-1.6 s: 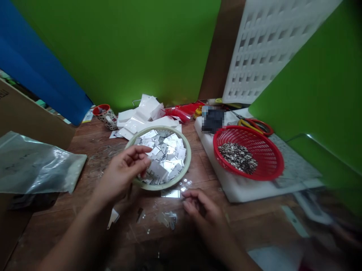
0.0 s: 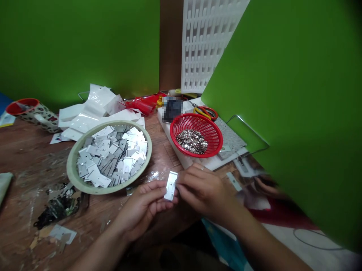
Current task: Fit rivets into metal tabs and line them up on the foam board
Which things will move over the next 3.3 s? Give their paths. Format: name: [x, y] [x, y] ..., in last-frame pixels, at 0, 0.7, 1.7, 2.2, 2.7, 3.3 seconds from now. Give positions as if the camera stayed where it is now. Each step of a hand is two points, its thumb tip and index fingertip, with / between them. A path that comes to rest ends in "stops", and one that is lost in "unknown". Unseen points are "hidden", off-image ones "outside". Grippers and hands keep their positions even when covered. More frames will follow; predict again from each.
flat silver metal tab: [171, 185] [172, 191] [195, 208] [191, 204] [191, 201] [187, 194]
left hand: [170, 188]/[174, 185] [170, 194]/[172, 190] [192, 204]/[195, 209] [190, 202]/[193, 208] [189, 202]/[190, 209] [185, 194]/[182, 201]
right hand: [183, 184]/[179, 188] [181, 197]/[174, 191] [198, 215]/[194, 211] [199, 211]/[196, 204] [198, 208]/[194, 204] [195, 201]/[192, 197]

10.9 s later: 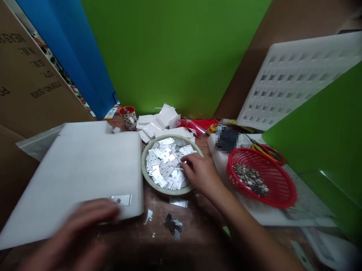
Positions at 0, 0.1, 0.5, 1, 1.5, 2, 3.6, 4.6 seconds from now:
flat silver metal tab: hidden hidden [196, 166] [203, 191] [207, 203] [209, 196] [128, 189] [117, 190]
right hand: [183, 165]/[181, 164] [181, 161]/[181, 162] [204, 159]/[204, 166] [259, 172]/[252, 166] [249, 184]/[244, 182] [247, 186]/[235, 179] [184, 160]/[182, 162] [136, 195]/[129, 197]

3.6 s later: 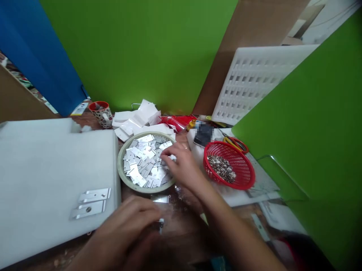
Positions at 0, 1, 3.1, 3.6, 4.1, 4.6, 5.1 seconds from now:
flat silver metal tab: [95, 196] [84, 199] [95, 195] stops
left hand: [152, 237]/[166, 220] [61, 229]/[88, 199] [151, 238]/[185, 218] [166, 233]/[193, 217] [169, 230]/[198, 215] [166, 172]/[161, 174] [168, 162]/[164, 160]
right hand: [162, 156]/[160, 158] [109, 200]/[101, 204] unknown

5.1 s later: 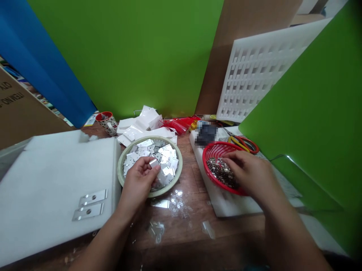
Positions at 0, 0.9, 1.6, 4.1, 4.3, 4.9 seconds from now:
flat silver metal tab: [153, 164] [175, 183] [163, 198] [98, 182] stops
flat silver metal tab: hidden hidden hidden hidden [159, 171] [179, 189]
left hand: [161, 166]/[158, 164] [175, 189]/[172, 180] [162, 207]/[168, 203] unknown
right hand: [226, 159]/[224, 159] [183, 209]/[170, 205] [160, 201]/[158, 186] [152, 166]/[156, 171] [165, 162]/[168, 168] [189, 184]/[190, 191]

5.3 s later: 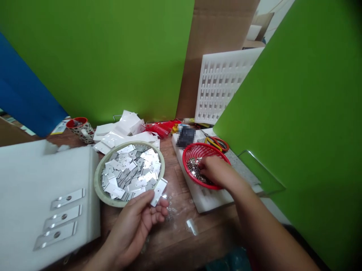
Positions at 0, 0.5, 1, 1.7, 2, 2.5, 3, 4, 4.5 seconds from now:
flat silver metal tab: [159, 192] [150, 191] [146, 197] [103, 214] [78, 222] [55, 192] [59, 190] [67, 188] [67, 188]
flat silver metal tab: hidden hidden hidden hidden hidden hidden hidden [140, 178] [153, 192]
left hand: [156, 192]/[161, 197] [146, 189]/[152, 188] [146, 194]/[153, 203] [104, 215]/[111, 234] [78, 216]/[80, 238] [43, 186]/[55, 184] [50, 190]/[60, 186] [139, 199]/[145, 193] [158, 196]/[161, 190]
right hand: [205, 170]/[203, 170] [202, 160]/[199, 160] [153, 201]/[145, 202] [108, 216]/[105, 209] [82, 217]/[81, 216] [68, 187]/[71, 189] [68, 187]/[70, 184] [146, 183]/[144, 184] [199, 171]/[197, 170]

